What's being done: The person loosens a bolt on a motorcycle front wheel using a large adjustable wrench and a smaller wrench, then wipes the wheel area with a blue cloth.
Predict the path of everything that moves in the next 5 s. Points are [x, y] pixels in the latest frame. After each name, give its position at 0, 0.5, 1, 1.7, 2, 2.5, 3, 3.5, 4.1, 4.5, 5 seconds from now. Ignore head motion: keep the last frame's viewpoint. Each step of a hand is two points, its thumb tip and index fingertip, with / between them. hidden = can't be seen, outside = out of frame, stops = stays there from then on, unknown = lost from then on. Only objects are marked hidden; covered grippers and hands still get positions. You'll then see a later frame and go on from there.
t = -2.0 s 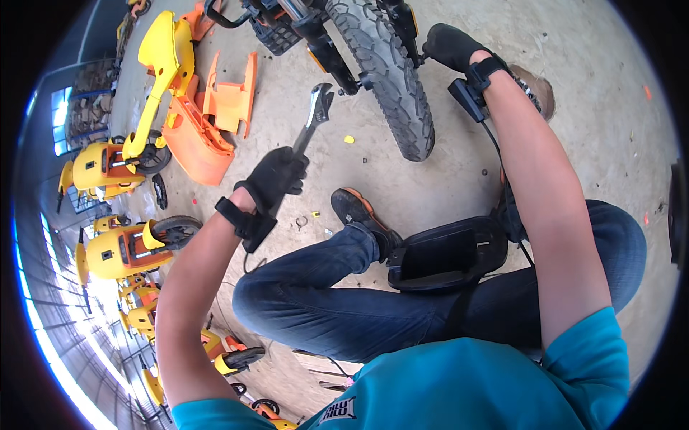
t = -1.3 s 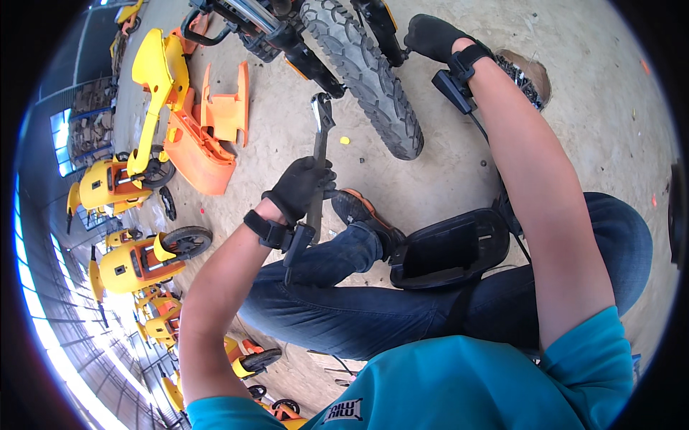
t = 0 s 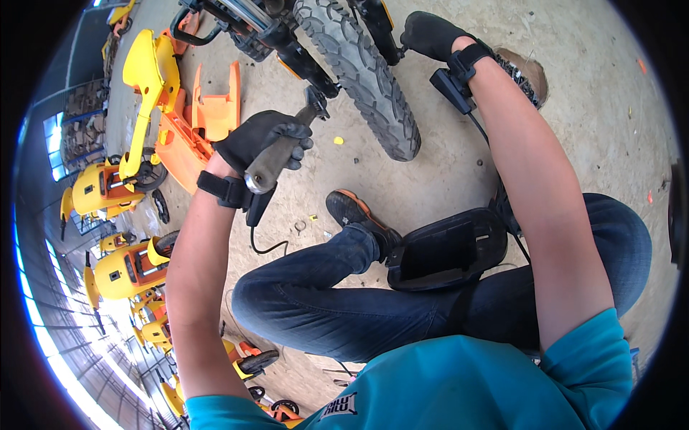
large adjustable wrench: [284, 144] [324, 159] [345, 150] [345, 135] [356, 153] [330, 177] [307, 171] [295, 160] [302, 157] stops
left hand: [299, 125]/[309, 131] [340, 155]/[334, 153] [364, 162]/[353, 157] [353, 122]/[356, 123] [360, 138]/[364, 139] [333, 146]/[343, 149] [319, 135]/[329, 140] [314, 120]/[323, 126] [326, 120]/[328, 127] stops

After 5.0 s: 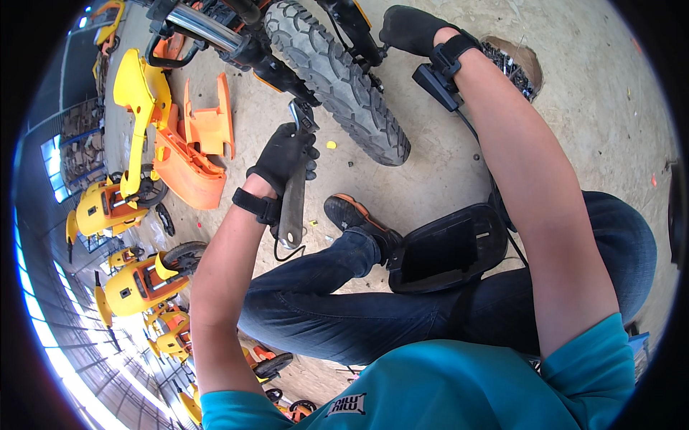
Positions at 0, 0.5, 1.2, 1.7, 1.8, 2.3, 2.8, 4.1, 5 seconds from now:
large adjustable wrench: [296, 172] [298, 173] [303, 166] [302, 168] [301, 168] [302, 168] [303, 169] [302, 173] [312, 171]

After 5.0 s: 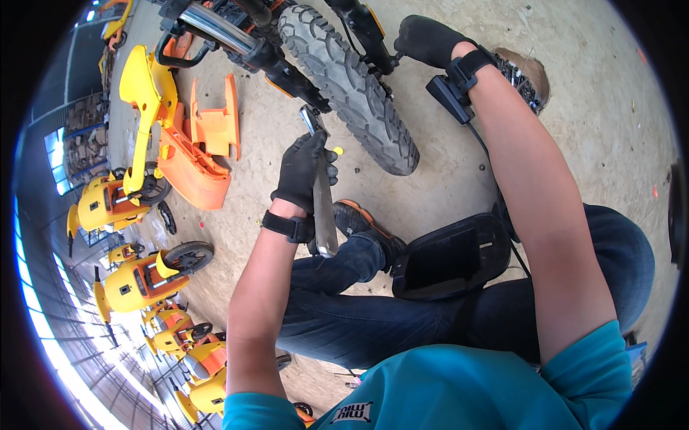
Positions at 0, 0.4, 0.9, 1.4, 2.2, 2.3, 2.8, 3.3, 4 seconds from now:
large adjustable wrench: [321, 177] [327, 179] [324, 181] [334, 182] [340, 178] [341, 178] [345, 169] [340, 161] [307, 196]
left hand: [319, 131]/[329, 136] [320, 132]/[332, 135] [320, 139]/[330, 138] [327, 138]/[335, 139] [341, 143]/[340, 147] [344, 145]/[340, 152] [346, 144]/[339, 149] [344, 145]/[339, 144] [318, 162]/[324, 158]
right hand: [406, 45]/[407, 44] [406, 45]/[407, 45] [405, 45]/[408, 44] [402, 43]/[406, 41] [394, 35]/[401, 38] [396, 36]/[403, 39] [393, 31]/[400, 34] [398, 38]/[405, 40] [397, 43]/[404, 42]

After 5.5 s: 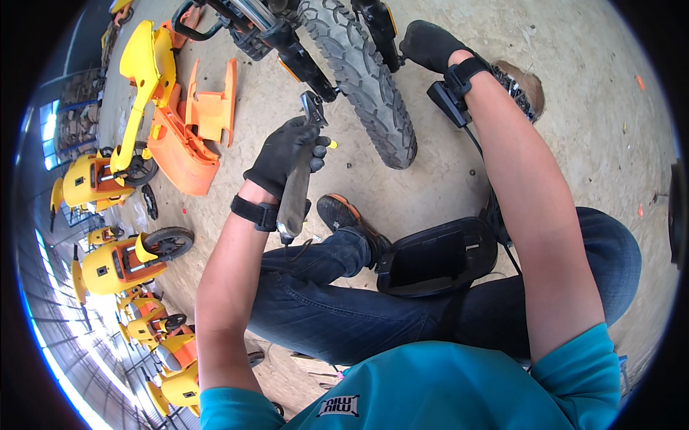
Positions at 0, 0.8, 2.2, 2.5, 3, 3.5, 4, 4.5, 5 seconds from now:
large adjustable wrench: [300, 167] [321, 168] [291, 187] [269, 183] [216, 119] [283, 89] [270, 143] [308, 143] [376, 137]
small silver wrench: [404, 57] [405, 56] [451, 145] [427, 186] [401, 170] [299, 117] [374, 67] [387, 52] hidden
left hand: [315, 129]/[324, 122] [332, 138]/[333, 129] [285, 150]/[292, 145] [240, 142]/[252, 128] [206, 124]/[211, 111] [276, 97]/[275, 83] [242, 128]/[258, 106] [307, 129]/[331, 116] [389, 154]/[406, 143]
right hand: [403, 44]/[409, 45] [403, 44]/[410, 46] [455, 159]/[458, 157] [436, 189]/[442, 191] [322, 177]/[313, 160] [330, 127]/[327, 123] [430, 92]/[403, 83] [425, 99]/[405, 85] [404, 129]/[405, 117]

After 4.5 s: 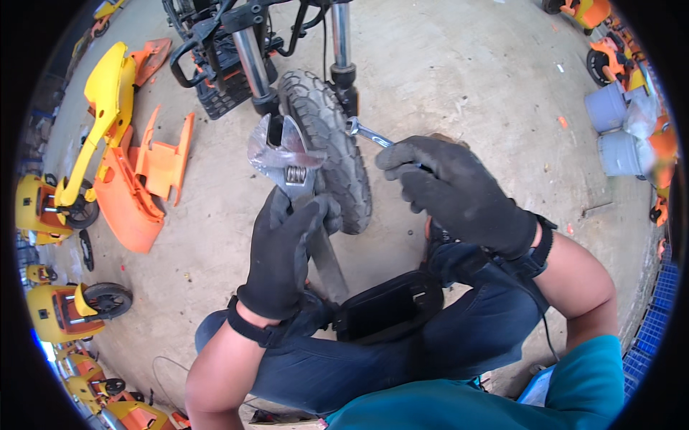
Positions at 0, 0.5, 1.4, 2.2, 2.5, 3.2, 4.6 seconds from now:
large adjustable wrench: [307, 210] [364, 207] [354, 213] [356, 213] [365, 214] [378, 207] [378, 206]
left hand: [311, 197]/[324, 187] [375, 219]/[382, 210] [362, 219]/[376, 221] [363, 220]/[379, 219] [367, 221]/[384, 224] [369, 227]/[373, 215] [372, 226]/[375, 226]
right hand: [408, 179]/[390, 167] [396, 201]/[390, 191] [398, 205]/[391, 195] [400, 205]/[390, 189] [406, 207]/[394, 190] [409, 192]/[403, 189] [398, 186]/[399, 191]

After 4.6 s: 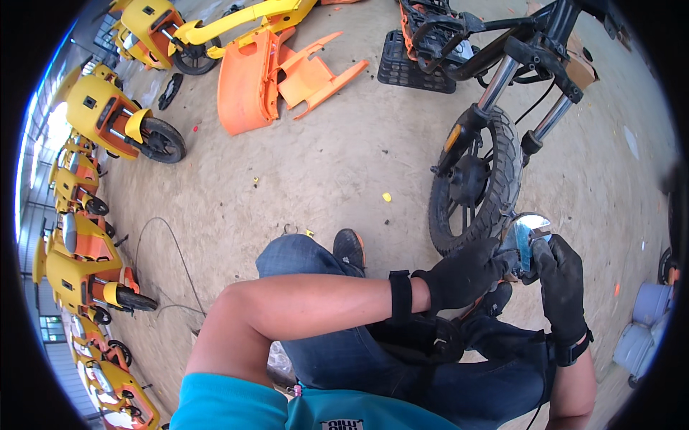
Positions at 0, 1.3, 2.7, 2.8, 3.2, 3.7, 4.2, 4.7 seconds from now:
left hand: [504, 263]/[497, 264] [503, 260]/[501, 254] [507, 262]/[502, 261] [506, 263]/[505, 248] [497, 262]/[494, 260] [503, 257]/[500, 253] [499, 260]/[499, 246] [487, 267]/[496, 259]

